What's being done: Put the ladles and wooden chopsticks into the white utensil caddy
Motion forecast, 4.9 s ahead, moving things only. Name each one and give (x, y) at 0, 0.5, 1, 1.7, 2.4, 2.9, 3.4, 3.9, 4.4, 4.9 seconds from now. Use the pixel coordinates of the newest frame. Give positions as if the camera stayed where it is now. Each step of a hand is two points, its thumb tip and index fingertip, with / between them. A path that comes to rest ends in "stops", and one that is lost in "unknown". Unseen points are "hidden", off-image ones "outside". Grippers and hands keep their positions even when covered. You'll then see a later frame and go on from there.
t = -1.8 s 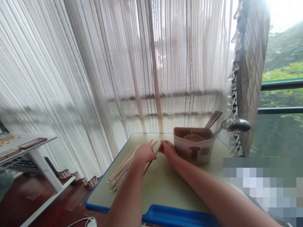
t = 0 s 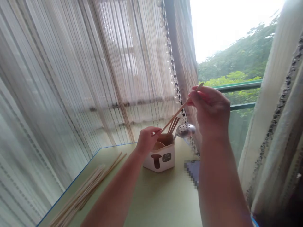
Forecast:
brown wooden chopstick: (178, 113) (173, 112) (173, 113) (178, 110) (174, 111) (170, 128) (166, 130) (163, 129) (162, 131) hidden
left hand: (160, 131)/(162, 131) (164, 134)/(166, 131) (166, 136)/(168, 136) (161, 137)/(167, 135) (163, 136)/(169, 134) (163, 137)/(168, 130) (165, 140)/(164, 137) (162, 141)/(159, 135) (160, 143)/(159, 133) (115, 155)/(117, 149)
right hand: (194, 93)/(193, 88) (178, 98)/(176, 94) (174, 101)/(174, 91) (184, 98)/(187, 87) (179, 99)/(180, 91) (169, 113)/(173, 121) (167, 117)/(168, 118) (163, 117)/(160, 116) (159, 119)/(157, 118) (131, 145)/(130, 138)

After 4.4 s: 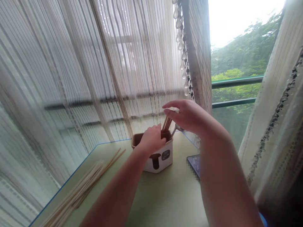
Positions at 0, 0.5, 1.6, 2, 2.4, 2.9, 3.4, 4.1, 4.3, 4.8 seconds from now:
brown wooden chopstick: (102, 175) hidden (108, 170) (110, 157) (102, 144) (125, 167) (124, 171) (128, 172) (131, 166) (91, 155)
left hand: (164, 138)/(163, 127) (115, 151)/(117, 145) (112, 168)/(116, 166) (112, 164)/(115, 160) (108, 157)/(111, 151) (123, 161)/(126, 157) (131, 162)/(132, 158) (131, 165)/(133, 158) (133, 166)/(135, 162) (122, 167)/(126, 168)
right hand: (166, 110)/(163, 110) (134, 140)/(132, 131) (130, 170)/(130, 175) (130, 169)/(130, 169) (128, 173)/(128, 167) (136, 170)/(139, 160) (137, 172)/(135, 164) (146, 165)/(146, 163) (150, 162)/(147, 161) (83, 144)/(88, 149)

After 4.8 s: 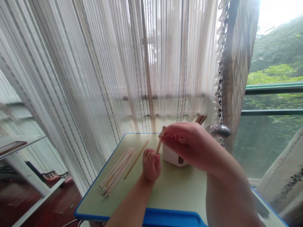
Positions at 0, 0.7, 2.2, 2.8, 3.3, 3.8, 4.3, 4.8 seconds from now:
brown wooden chopstick: (159, 146) (209, 111) (197, 115) (191, 126) (195, 125) (195, 128) hidden hidden
brown wooden chopstick: (136, 159) (136, 159) (136, 159) (136, 159) (136, 159) (136, 159) (136, 159) (144, 148)
left hand: (157, 156)/(160, 158) (191, 128)/(193, 127) (188, 130)/(192, 131) (188, 130)/(191, 130) (187, 133)/(193, 133) (184, 129)/(189, 128) (144, 142)/(144, 137) (143, 152)/(142, 150)
right hand: (164, 139)/(164, 143) (232, 100)/(226, 96) (210, 105)/(208, 89) (200, 119)/(192, 114) (203, 115)/(196, 109) (200, 111)/(194, 106) (176, 115)/(171, 110) (152, 141)/(146, 140)

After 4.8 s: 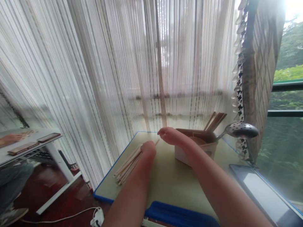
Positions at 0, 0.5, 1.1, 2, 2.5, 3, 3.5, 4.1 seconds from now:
brown wooden chopstick: (154, 145) (157, 137) (172, 129) (176, 123) (174, 124) (188, 124) (250, 104) (229, 110)
left hand: (154, 148)/(152, 146) (153, 142)/(154, 141) (166, 135)/(167, 134) (168, 136)/(170, 134) (169, 137)/(170, 135) (175, 131)/(176, 130) (205, 121)/(204, 120) (206, 124)/(207, 125)
right hand: (162, 136)/(157, 135) (167, 128)/(163, 128) (177, 118)/(176, 117) (185, 108)/(184, 107) (180, 110)/(177, 108) (191, 109)/(184, 108) (240, 89)/(229, 83) (222, 94)/(212, 90)

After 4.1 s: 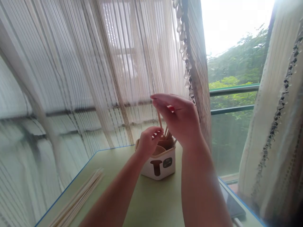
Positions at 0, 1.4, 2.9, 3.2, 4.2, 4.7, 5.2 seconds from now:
brown wooden chopstick: (160, 120) (163, 129) hidden hidden hidden hidden hidden
pale wrapped chopsticks: hidden hidden hidden hidden (101, 178) (103, 183) (111, 173)
left hand: (161, 132)/(163, 133) (165, 138)/(162, 127) (122, 145)/(123, 146) (86, 181)/(86, 183) (98, 186)/(99, 185) (101, 191)/(105, 184) (109, 193)/(109, 198)
right hand: (157, 101)/(150, 98) (172, 120)/(164, 114) (153, 113)/(149, 101) (88, 144)/(98, 137) (115, 167)/(120, 153) (112, 166)/(113, 166) (110, 169)/(111, 165)

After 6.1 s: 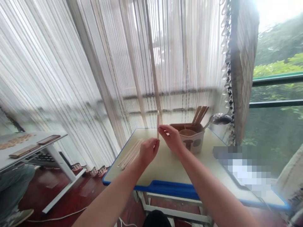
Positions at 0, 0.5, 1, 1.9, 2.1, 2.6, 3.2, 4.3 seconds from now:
pale wrapped chopsticks: (158, 127) (180, 110) (188, 117) (187, 136) (197, 157) (206, 162) (198, 147) (182, 131)
left hand: (159, 141)/(159, 144) (183, 123)/(184, 124) (185, 130)/(185, 128) (180, 127)/(178, 125) stops
right hand: (160, 129)/(158, 128) (197, 121)/(193, 118) (193, 127)/(189, 121) (189, 129)/(184, 131) (186, 132)/(183, 133) (201, 163)/(201, 158) (198, 149)/(200, 155) (182, 129)/(185, 134)

